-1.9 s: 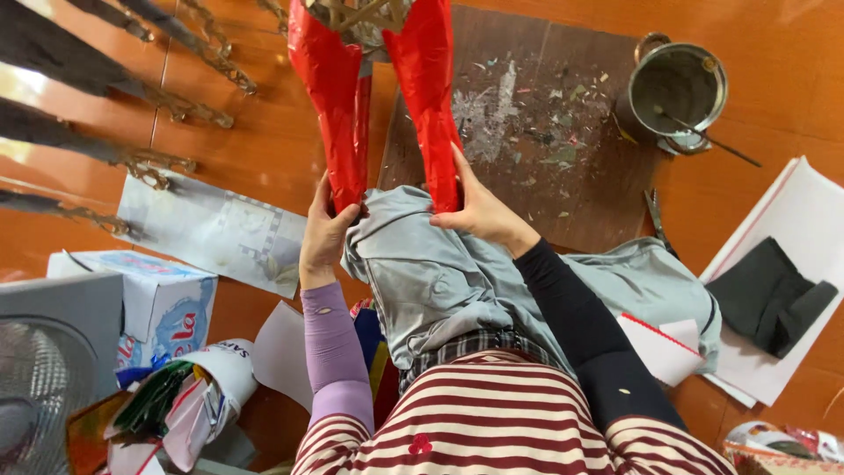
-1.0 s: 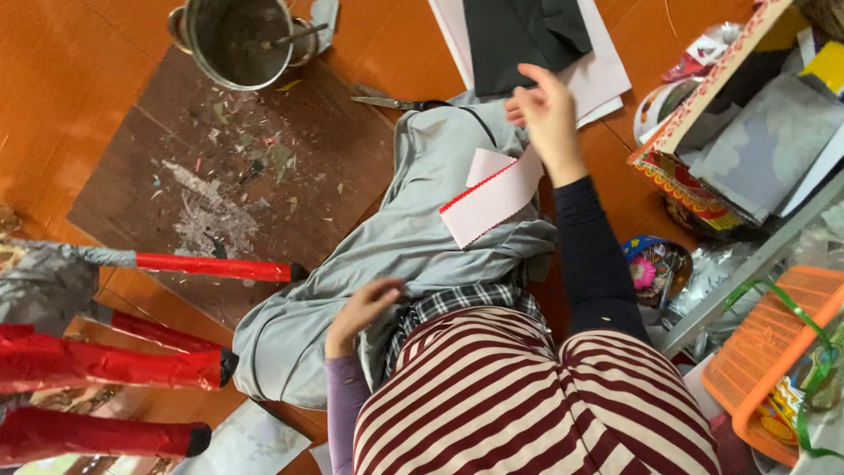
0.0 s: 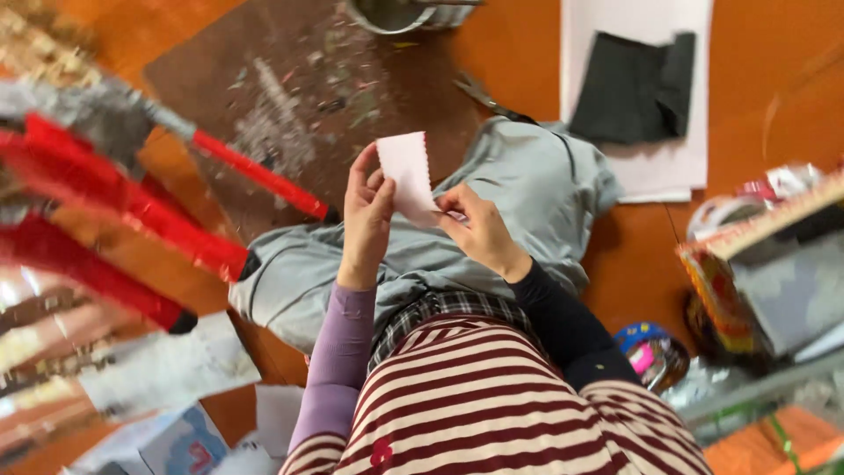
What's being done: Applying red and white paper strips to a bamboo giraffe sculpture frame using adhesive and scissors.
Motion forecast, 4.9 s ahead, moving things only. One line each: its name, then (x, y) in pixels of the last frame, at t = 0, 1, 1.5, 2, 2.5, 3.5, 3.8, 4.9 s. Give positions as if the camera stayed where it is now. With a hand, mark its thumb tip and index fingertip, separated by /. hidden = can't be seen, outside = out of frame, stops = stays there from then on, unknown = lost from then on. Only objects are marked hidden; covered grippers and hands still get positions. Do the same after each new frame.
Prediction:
red and white paper strip: (407, 177) (383, 180) (360, 179) (348, 181) (341, 187) (331, 197) (335, 196) (351, 194)
black-handled pinking scissors: (493, 104) (493, 104) (493, 104) (469, 87) (434, 118) (341, 260) (336, 258) (360, 160)
left hand: (391, 180)/(379, 145) (388, 195)/(380, 169) (360, 188)/(354, 163) (352, 187)/(340, 161) (351, 188)/(341, 162) (353, 189)/(337, 161) (358, 190)/(342, 160) (383, 192)/(373, 157)
right hand: (436, 218)/(442, 209) (412, 167)/(411, 167) (512, 113)/(524, 98) (503, 103)/(512, 86) (495, 102)/(483, 90) (476, 251)/(440, 207) (468, 251)/(437, 219) (432, 198)/(426, 150)

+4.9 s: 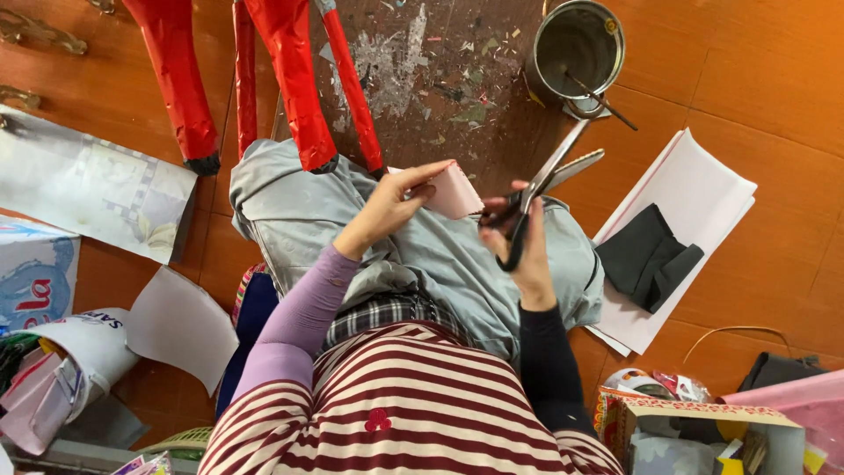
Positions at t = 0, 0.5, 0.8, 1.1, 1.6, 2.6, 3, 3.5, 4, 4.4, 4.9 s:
red and white paper strip: (450, 191) (431, 193) (415, 203) (415, 206) (410, 206) (434, 199) (406, 187) (433, 202) (456, 166) (461, 169) (437, 160)
black-handled pinking scissors: (534, 191) (471, 257) (448, 294) (502, 239) (497, 254) (486, 258) (521, 159) (531, 180) stops
thin glue brush: (601, 100) (601, 100) (601, 100) (601, 100) (601, 100) (601, 100) (601, 100) (601, 100) (559, 117) (579, 110) (544, 145)
left hand: (432, 195)/(450, 163) (397, 172)/(436, 190) (425, 186)/(432, 171) (421, 196)/(432, 191) (418, 196)/(429, 193) (421, 212)/(417, 221) (413, 186)/(419, 190) (449, 185)/(454, 188) (431, 184)/(432, 173) (431, 186)/(436, 182) (431, 174)/(432, 176)
right hand: (485, 236)/(500, 194) (457, 245)/(463, 231) (417, 302)/(410, 268) (468, 289)/(466, 239) (484, 308)/(455, 257) (485, 273)/(438, 247) (494, 175)/(524, 150) (463, 154)/(445, 147) (564, 124)/(580, 109) (589, 135)/(593, 120) (546, 167)/(539, 164)

